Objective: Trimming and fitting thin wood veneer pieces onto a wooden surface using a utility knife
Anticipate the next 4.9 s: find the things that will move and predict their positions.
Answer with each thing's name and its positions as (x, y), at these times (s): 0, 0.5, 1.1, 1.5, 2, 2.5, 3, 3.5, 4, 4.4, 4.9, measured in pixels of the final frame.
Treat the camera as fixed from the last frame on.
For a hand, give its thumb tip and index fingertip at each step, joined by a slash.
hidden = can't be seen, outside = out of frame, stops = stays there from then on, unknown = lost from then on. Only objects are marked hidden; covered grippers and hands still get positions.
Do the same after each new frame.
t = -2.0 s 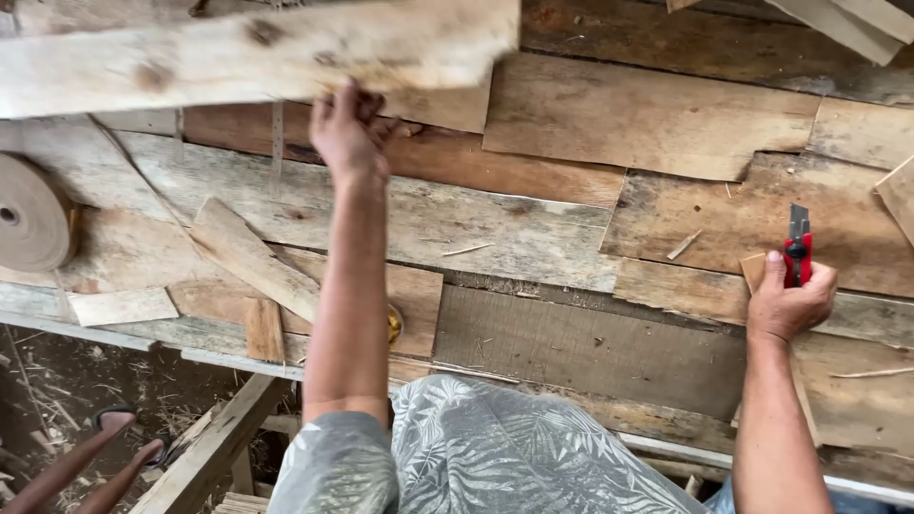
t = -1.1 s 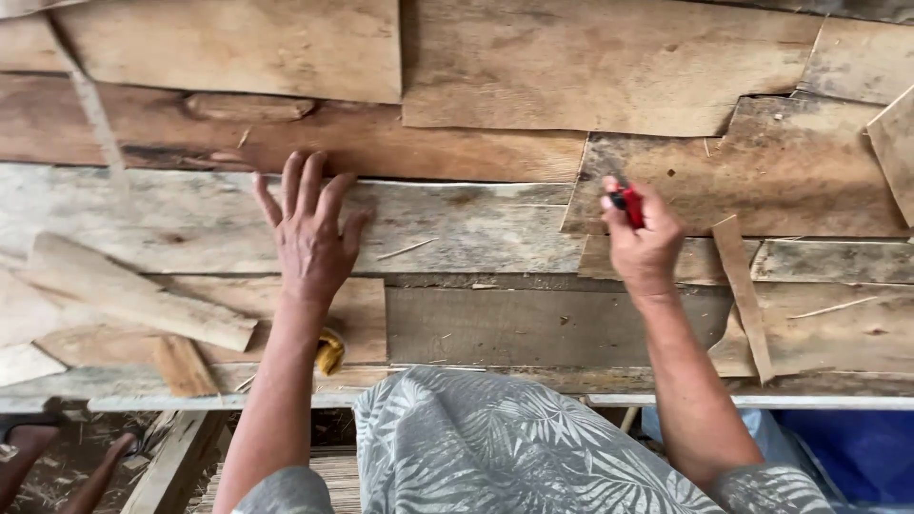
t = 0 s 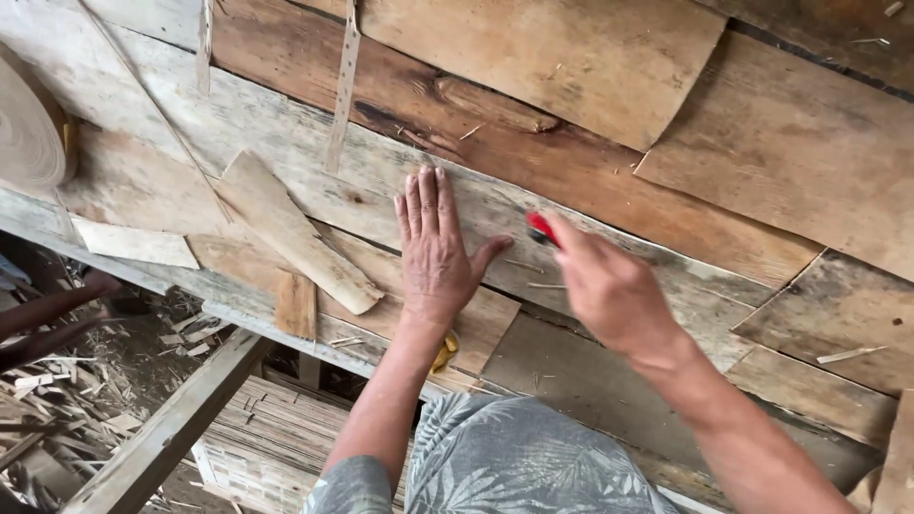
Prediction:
red utility knife: (543, 228) (457, 180) (476, 189) (511, 201) (558, 219) (619, 247) (676, 275) (761, 311) (815, 335) (821, 332) (856, 365)
thin pale veneer sliver: hidden hidden hidden hidden hidden hidden hidden hidden hidden (674, 250) (639, 248)
left hand: (516, 246)/(441, 173) (493, 240)/(447, 178) (492, 238)/(445, 177) (513, 243)/(444, 172) (516, 241)/(441, 170) (517, 240)/(441, 169) (516, 243)/(440, 170) (512, 242)/(438, 173) (512, 243)/(439, 175) (554, 238)/(573, 177) (583, 232)/(587, 223)
right hand: (555, 256)/(543, 222) (495, 211)/(462, 173) (511, 217)/(478, 179) (543, 228)/(512, 190) (584, 249)/(559, 213) (644, 276)/(619, 242) (703, 304)/(676, 269) (814, 336)/(764, 298) (876, 377)/(824, 328) (877, 368)/(833, 321) (870, 385)/(863, 350)

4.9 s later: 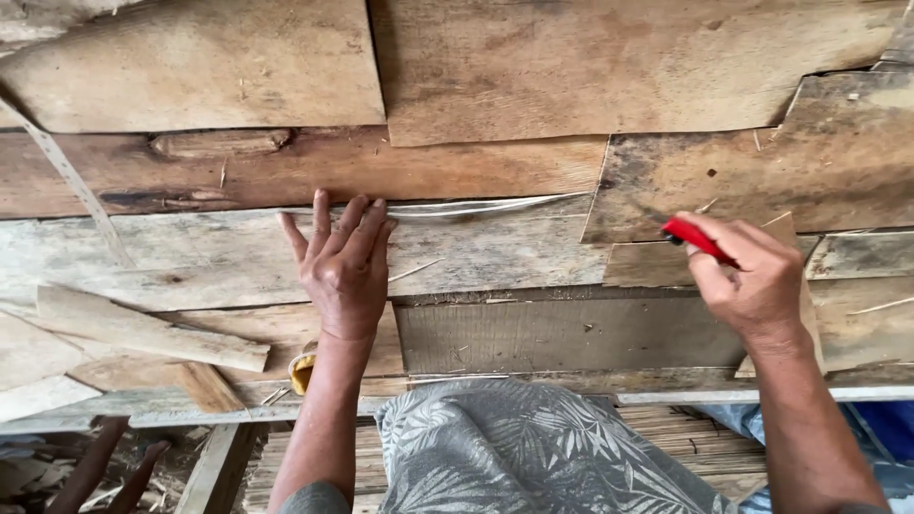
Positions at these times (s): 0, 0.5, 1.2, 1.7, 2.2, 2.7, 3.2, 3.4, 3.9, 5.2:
red utility knife: (685, 233) (614, 186) (629, 179) (730, 163) (707, 211) (703, 218) (724, 216) (718, 222) (649, 228) (620, 224)
thin pale veneer sliver: (450, 210) (289, 209) hidden hidden hidden hidden hidden hidden hidden hidden
right hand: (704, 247)/(685, 216) (585, 199)/(632, 197) (603, 198)/(641, 199) (672, 189)/(691, 186) (666, 230)/(689, 227) (667, 237)/(688, 231) (695, 232)/(705, 221) (695, 239)/(703, 223) (650, 256)/(671, 205) (622, 263)/(637, 202)

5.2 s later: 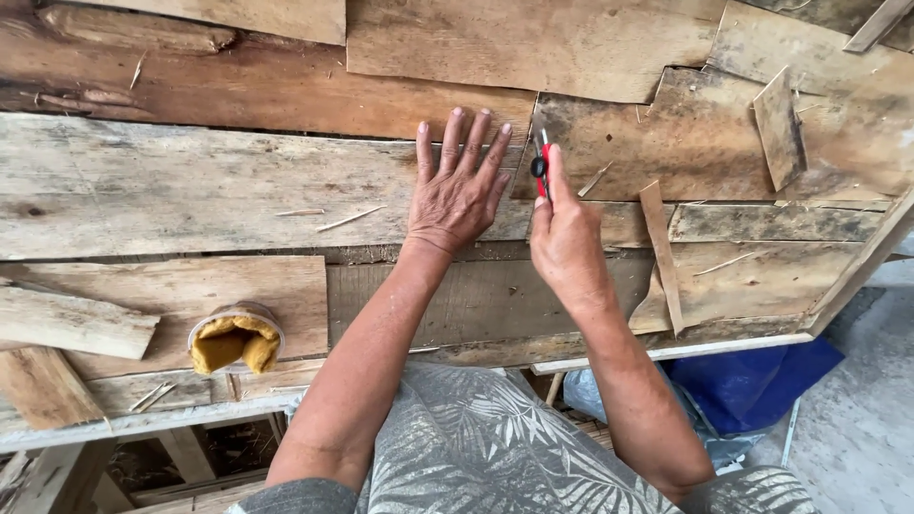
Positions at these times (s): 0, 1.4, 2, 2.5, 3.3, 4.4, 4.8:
red utility knife: (543, 166) (570, 193) (592, 231) (588, 237) (532, 195) (524, 211) (525, 218)
left hand: (508, 173)/(512, 125) (514, 194)/(519, 147) (525, 223)/(518, 144) (526, 209)/(512, 137) (513, 194)/(516, 146) (521, 200)/(519, 145) (519, 200)/(516, 144)
right hand: (545, 201)/(556, 145) (545, 219)/(560, 207) (570, 247)/(592, 236) (573, 250)/(595, 232) (530, 229)/(551, 186) (517, 256)/(539, 209) (517, 260)/(540, 218)

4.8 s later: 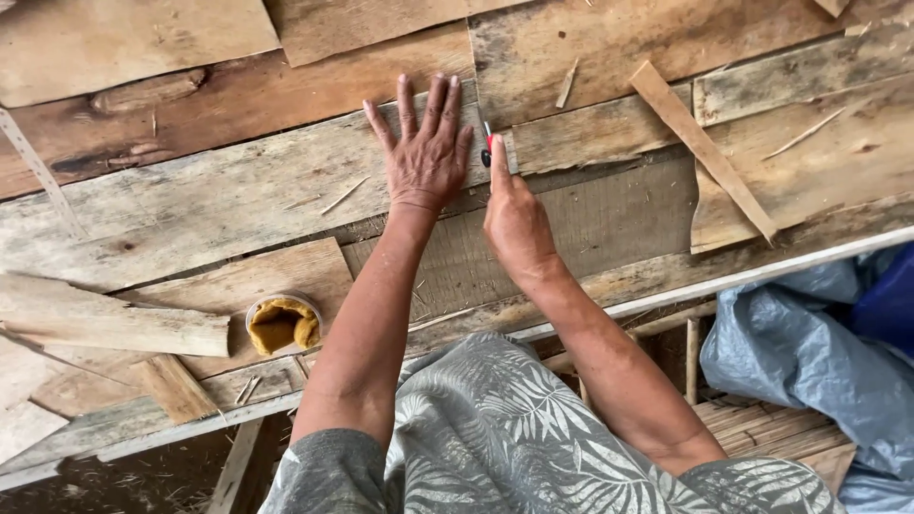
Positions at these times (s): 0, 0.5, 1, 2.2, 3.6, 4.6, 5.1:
red utility knife: (488, 144) (485, 120) (547, 121) (489, 166) (522, 134) (542, 119) (582, 95)
left hand: (475, 128)/(456, 77) (473, 126)/(455, 77) (478, 132)/(455, 77) (476, 127)/(455, 77) (482, 135)/(459, 83) (482, 135)/(456, 82) (481, 132)/(487, 92)
right hand: (499, 191)/(501, 138) (493, 156)/(498, 108) (539, 154)/(561, 105) (499, 200)/(501, 153) (559, 132)/(519, 124) (606, 94)/(540, 114) (630, 75)/(577, 84)

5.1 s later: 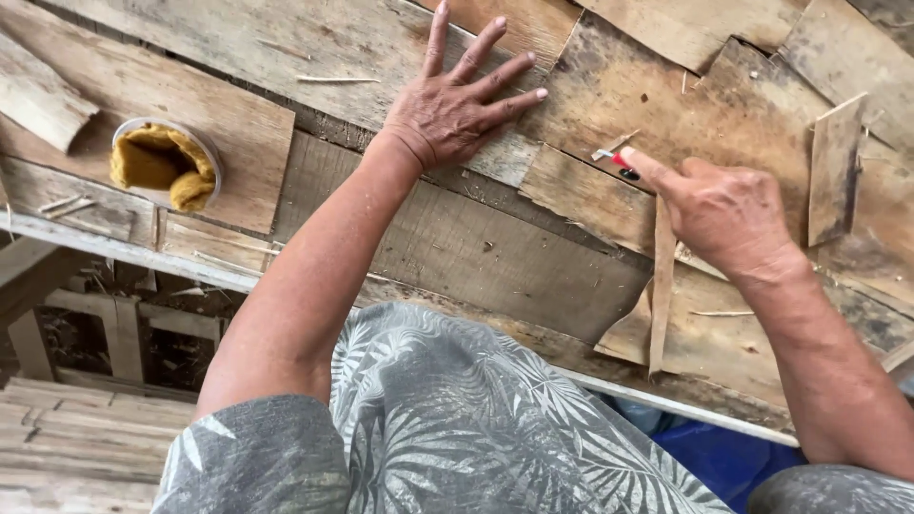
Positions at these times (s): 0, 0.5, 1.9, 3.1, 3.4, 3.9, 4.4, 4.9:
red utility knife: (623, 161) (548, 196) (541, 195) (520, 193) (525, 200) (532, 179) (532, 178) (532, 194)
left hand: (517, 123)/(551, 90) (514, 169)/(552, 108) (514, 186)/(552, 112) (512, 187)/(551, 111) (512, 186)/(551, 111) (509, 183)/(551, 110) (512, 185)/(552, 111) (518, 183)/(555, 109)
right hand: (673, 176)/(627, 148) (540, 237)/(566, 197) (525, 228)/(561, 199) (505, 226)/(539, 202) (508, 228)/(545, 207) (512, 212)/(551, 187) (510, 211)/(552, 186) (508, 225)/(546, 207)

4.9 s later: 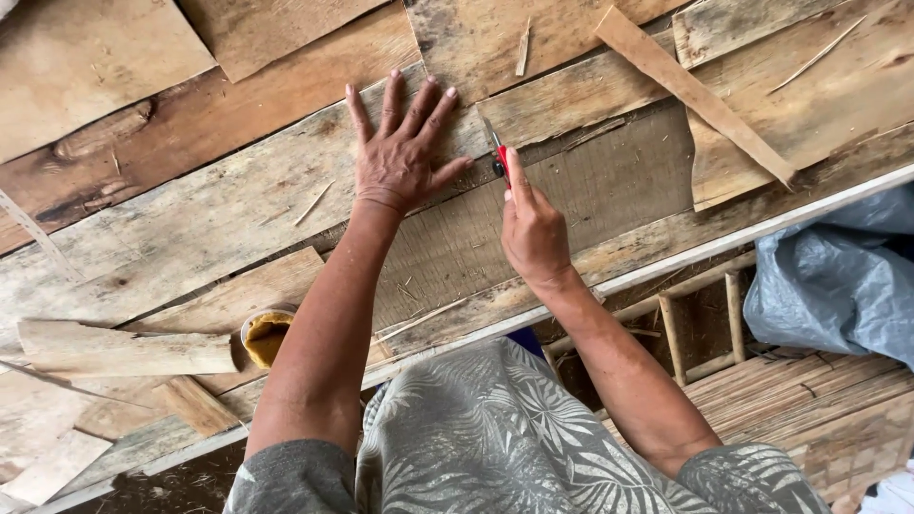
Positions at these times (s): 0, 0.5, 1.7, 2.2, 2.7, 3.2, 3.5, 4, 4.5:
red utility knife: (501, 157) (495, 161) (657, 80) (642, 91) (570, 124) (497, 116) (479, 104) (486, 107) (494, 107)
tapered brown veneer strip: (695, 94) (695, 94) (726, 113) (723, 69) stops
left hand: (476, 164)/(455, 89) (476, 162)/(456, 89) (477, 156)/(458, 87) (469, 159)/(443, 83) (453, 141)/(419, 87) (450, 135)/(404, 68) (450, 135)/(406, 67) (451, 141)/(410, 75) (454, 142)/(412, 76)
right hand: (508, 194)/(518, 157) (505, 200)/(511, 161) (651, 100)/(673, 88) (635, 103)/(644, 99) (552, 139)/(563, 134) (528, 118)/(489, 99) (518, 102)/(479, 94) (517, 99)/(480, 88) (529, 91)/(490, 86)

